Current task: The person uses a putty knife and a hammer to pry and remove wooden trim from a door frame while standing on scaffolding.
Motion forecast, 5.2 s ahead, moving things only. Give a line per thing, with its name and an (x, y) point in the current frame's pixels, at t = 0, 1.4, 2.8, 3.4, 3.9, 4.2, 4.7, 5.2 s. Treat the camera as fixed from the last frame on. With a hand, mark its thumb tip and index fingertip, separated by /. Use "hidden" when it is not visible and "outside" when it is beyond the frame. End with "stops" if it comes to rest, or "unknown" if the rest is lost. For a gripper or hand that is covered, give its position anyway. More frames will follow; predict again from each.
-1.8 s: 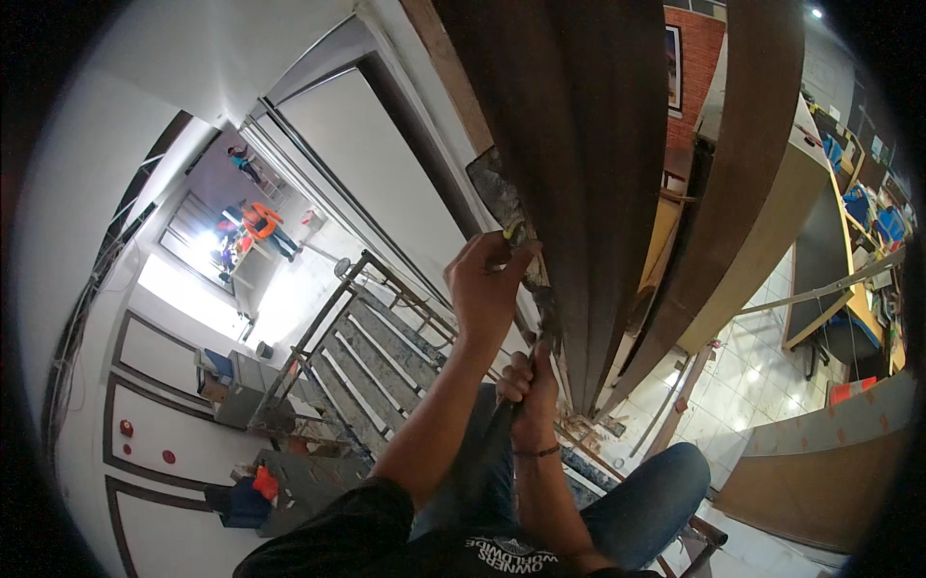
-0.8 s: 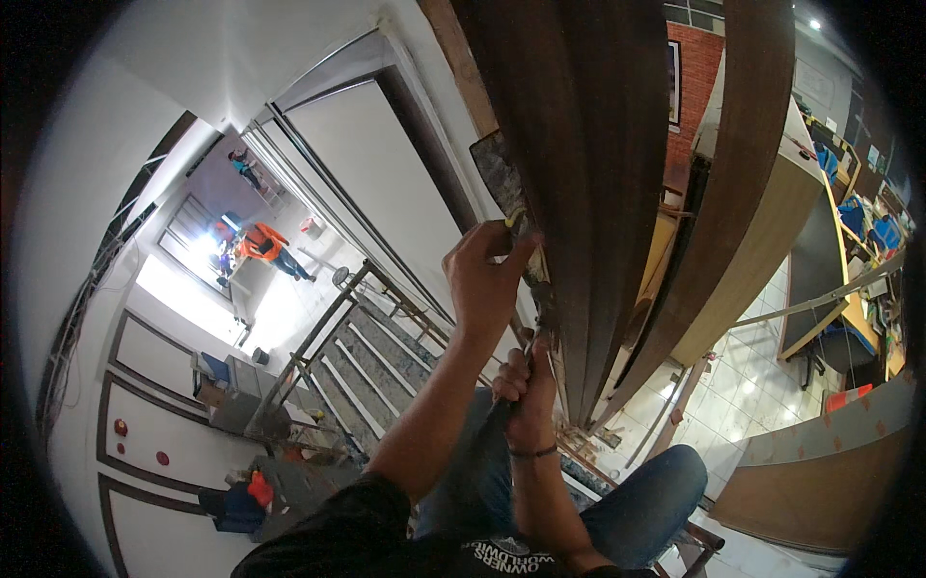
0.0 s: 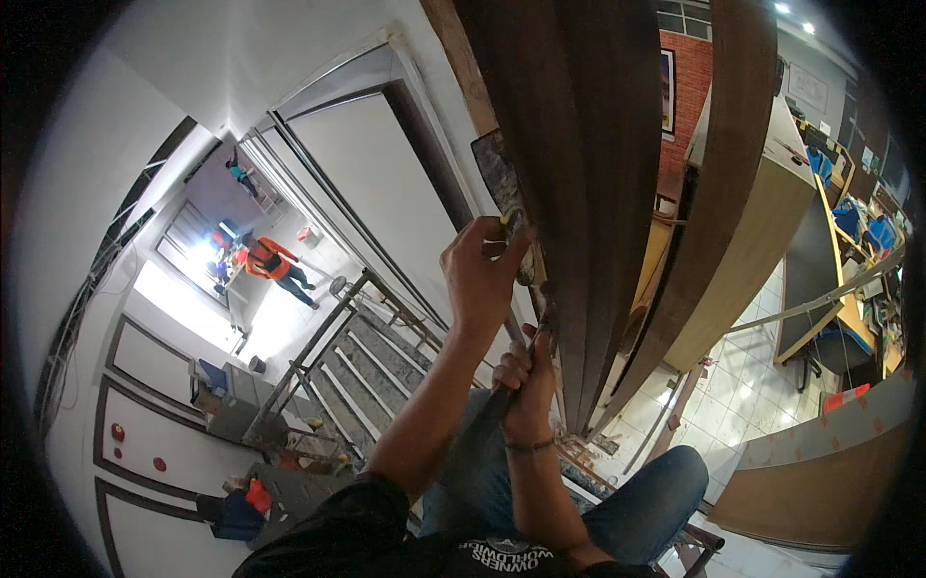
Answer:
putty knife with yellow collar: (515, 215) (509, 205) (507, 179) (503, 164) (503, 164) (503, 158) (496, 146) (489, 135)
claw hammer with black grip: (515, 373) (512, 367) (505, 361) (498, 353) (495, 345) (498, 338) (498, 338) (488, 334)
left hand: (526, 236)/(505, 235) (533, 226)/(510, 228) (529, 199)/(504, 200) (523, 181)/(499, 187) (516, 176)/(493, 178) (520, 171)/(495, 176) (517, 162)/(490, 164) (509, 153)/(480, 158)
right hand: (546, 335)/(523, 329) (546, 328)/(527, 322) (542, 316)/(523, 311) (531, 312)/(512, 312) (522, 303)/(499, 303) (527, 302)/(506, 303) (526, 300)/(508, 302) (518, 287)/(497, 288)

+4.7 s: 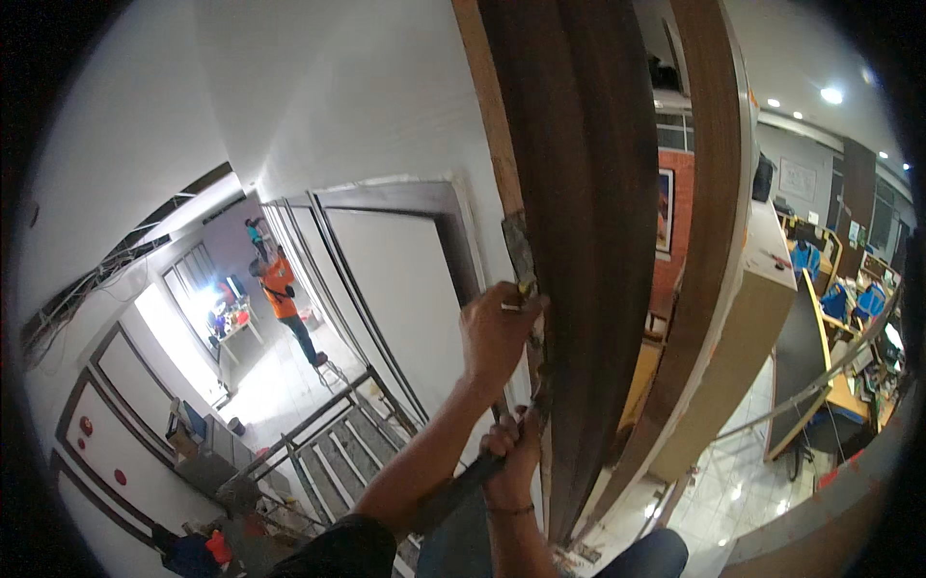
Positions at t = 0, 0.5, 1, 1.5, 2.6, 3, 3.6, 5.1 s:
putty knife with yellow collar: (527, 288) (523, 279) (523, 271) (524, 259) (514, 232) (515, 220) (511, 207) (504, 214)
claw hammer with black grip: (509, 441) (502, 436) (499, 436) (498, 430) (484, 407) (489, 411) (483, 399) (508, 432)
left hand: (541, 302)/(520, 301) (537, 296)/(513, 296) (538, 292)/(514, 291) (539, 277)/(514, 283) (533, 249)/(505, 247) (531, 237)/(504, 236) (527, 227)/(501, 229) (519, 233)/(501, 230)
right hand: (534, 411)/(520, 412) (530, 400)/(514, 400) (527, 405)/(511, 406) (532, 398)/(513, 398) (524, 373)/(510, 381) (525, 367)/(504, 373) (520, 352)/(502, 359) (530, 395)/(513, 402)

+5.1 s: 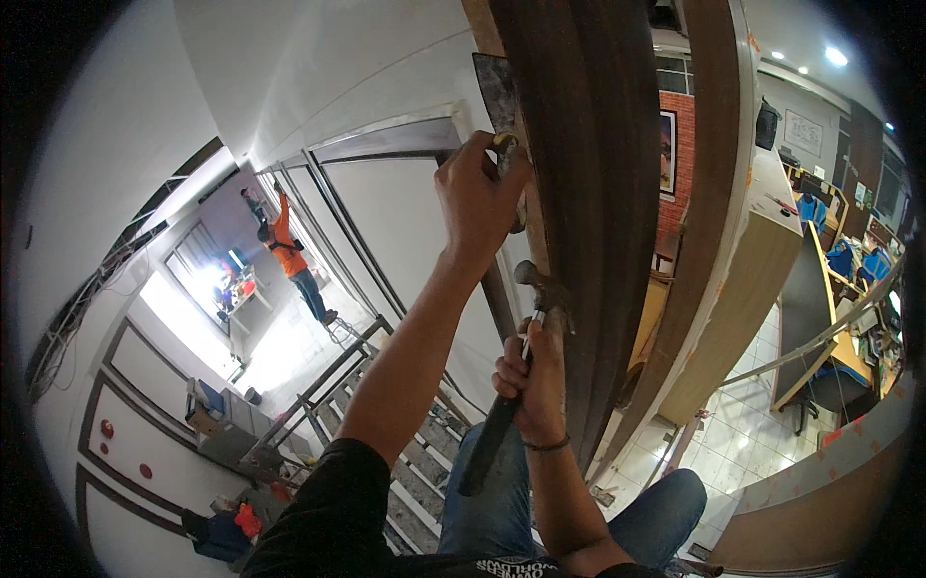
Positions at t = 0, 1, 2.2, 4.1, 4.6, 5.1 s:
putty knife with yellow collar: (505, 140) (513, 131) (505, 113) hidden hidden hidden
claw hammer with black grip: (522, 361) (502, 319) (486, 316) (600, 513) (611, 486) (600, 439)
left hand: (522, 157)/(503, 156) (537, 137)/(516, 141) (531, 124)/(504, 134) unknown
right hand: (542, 322)/(525, 331) (541, 270)/(523, 278) (522, 265)/(503, 279) (587, 520)/(586, 510) (598, 489)/(596, 482) (589, 448)/(587, 440)

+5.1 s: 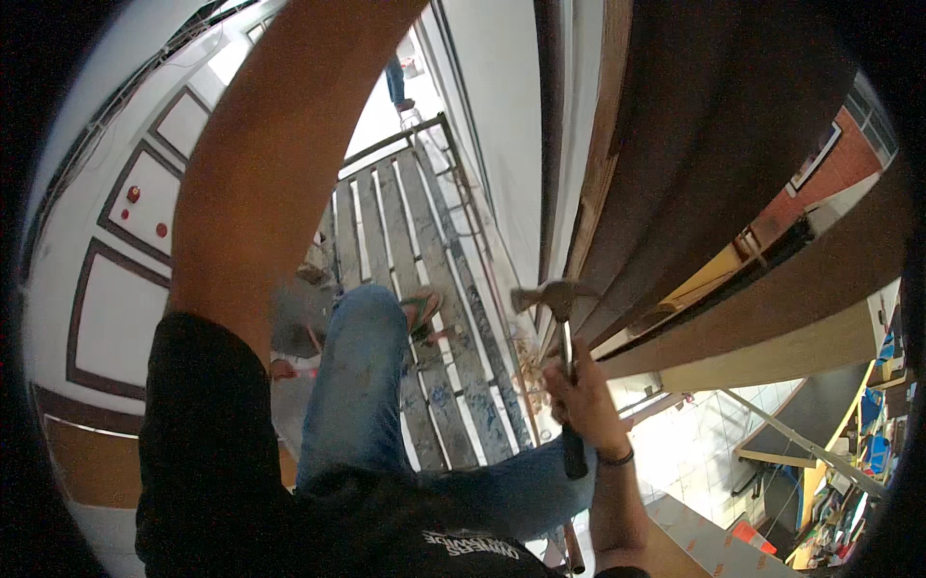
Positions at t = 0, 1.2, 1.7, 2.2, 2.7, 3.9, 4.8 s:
claw hammer with black grip: (567, 368) (551, 170) (545, 65) (508, 13) (515, 24) (510, 19) (517, 3)
right hand: (549, 370)/(554, 359) (575, 171)/(569, 164) (586, 79)/(593, 53) (550, 22)/(531, 12) (557, 22)/(509, 22) (567, 20)/(522, 13) (585, 5)/(536, 3)

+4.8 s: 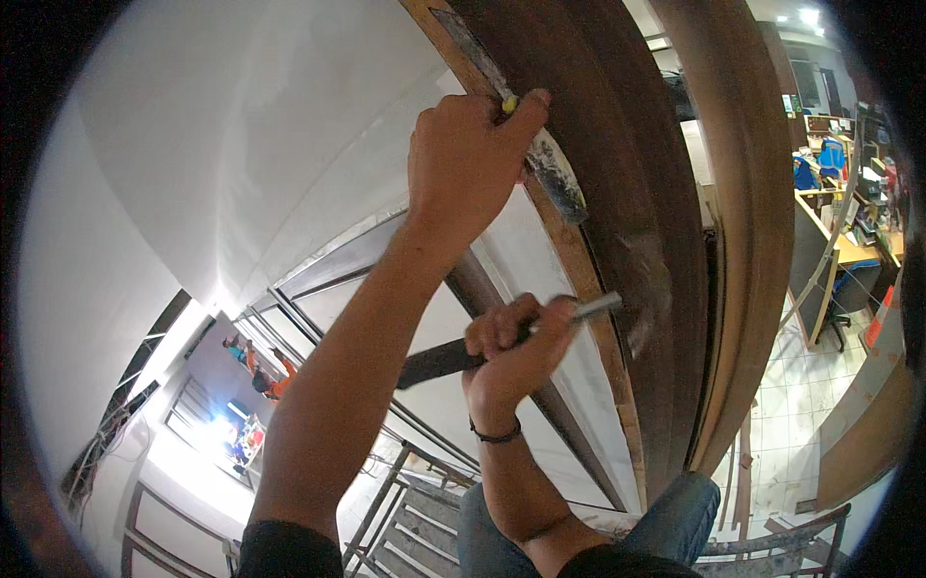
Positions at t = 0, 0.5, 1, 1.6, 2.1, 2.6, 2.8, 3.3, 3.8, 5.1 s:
putty knife with yellow collar: (512, 107) (511, 104) (504, 97) (495, 84) (490, 73) (477, 51) (476, 47) (475, 39) (464, 24) (452, 10)
claw hammer with black grip: (524, 332) (519, 340) (516, 330) (512, 324) (506, 317) (508, 301) (511, 297) (498, 291) (486, 268) (473, 235)
left hand: (540, 102)/(508, 154) (531, 99)/(511, 156) (527, 89)/(510, 143) (523, 83)/(498, 127) (510, 68)/(490, 110) (500, 49)/(474, 91) (500, 49)/(474, 89) (492, 39)/(468, 74) (482, 23)/(444, 50) outside/(444, 41)
right hand: (576, 301)/(528, 321) (554, 307)/(513, 325) (544, 291)/(515, 309) (554, 287)/(509, 310) (540, 284)/(505, 303) (527, 255)/(498, 285) (542, 259)/(508, 285) (526, 257)/(487, 282) (511, 233)/(477, 261) (505, 192)/(480, 209)

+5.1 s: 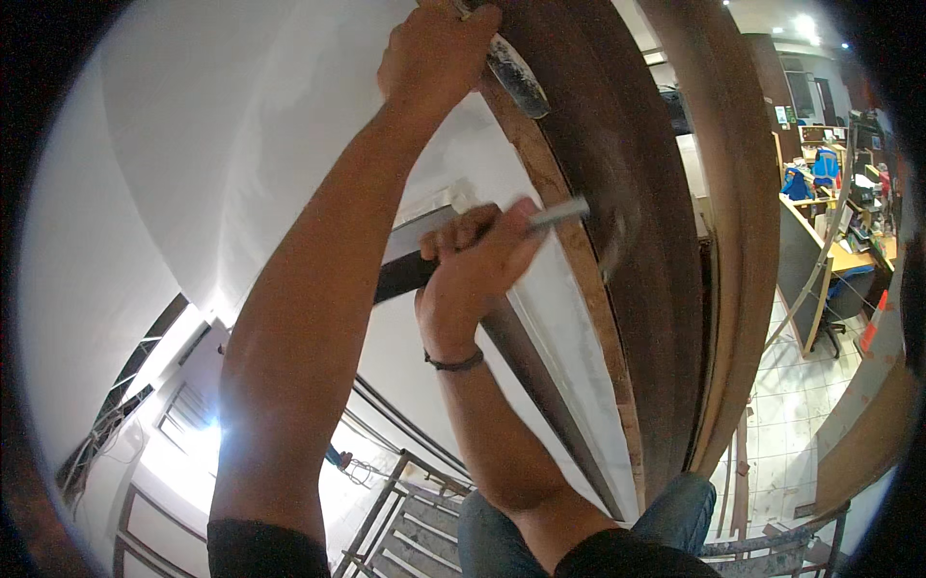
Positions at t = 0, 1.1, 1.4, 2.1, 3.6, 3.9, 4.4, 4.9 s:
putty knife with yellow collar: (477, 29) (499, 43) (487, 29) (472, 9) (455, 1) outside outside outside
claw hammer with black grip: (492, 238) (476, 231) (476, 242) (478, 221) (450, 189) (456, 187) (453, 186) (442, 188)
left hand: (495, 12)/(467, 58) (497, 9)/(472, 60) (496, 4)/(468, 52) (486, 11)/(459, 37) outside/(433, 15) outside/(435, 10) outside/(427, 4) outside/(427, 3)
right hand: (523, 199)/(498, 214) (518, 210)/(478, 226) (515, 216)/(470, 231) (512, 192)/(469, 212) (488, 154)/(455, 186) (490, 143)/(453, 173) (489, 148)/(448, 177) (479, 141)/(433, 167)

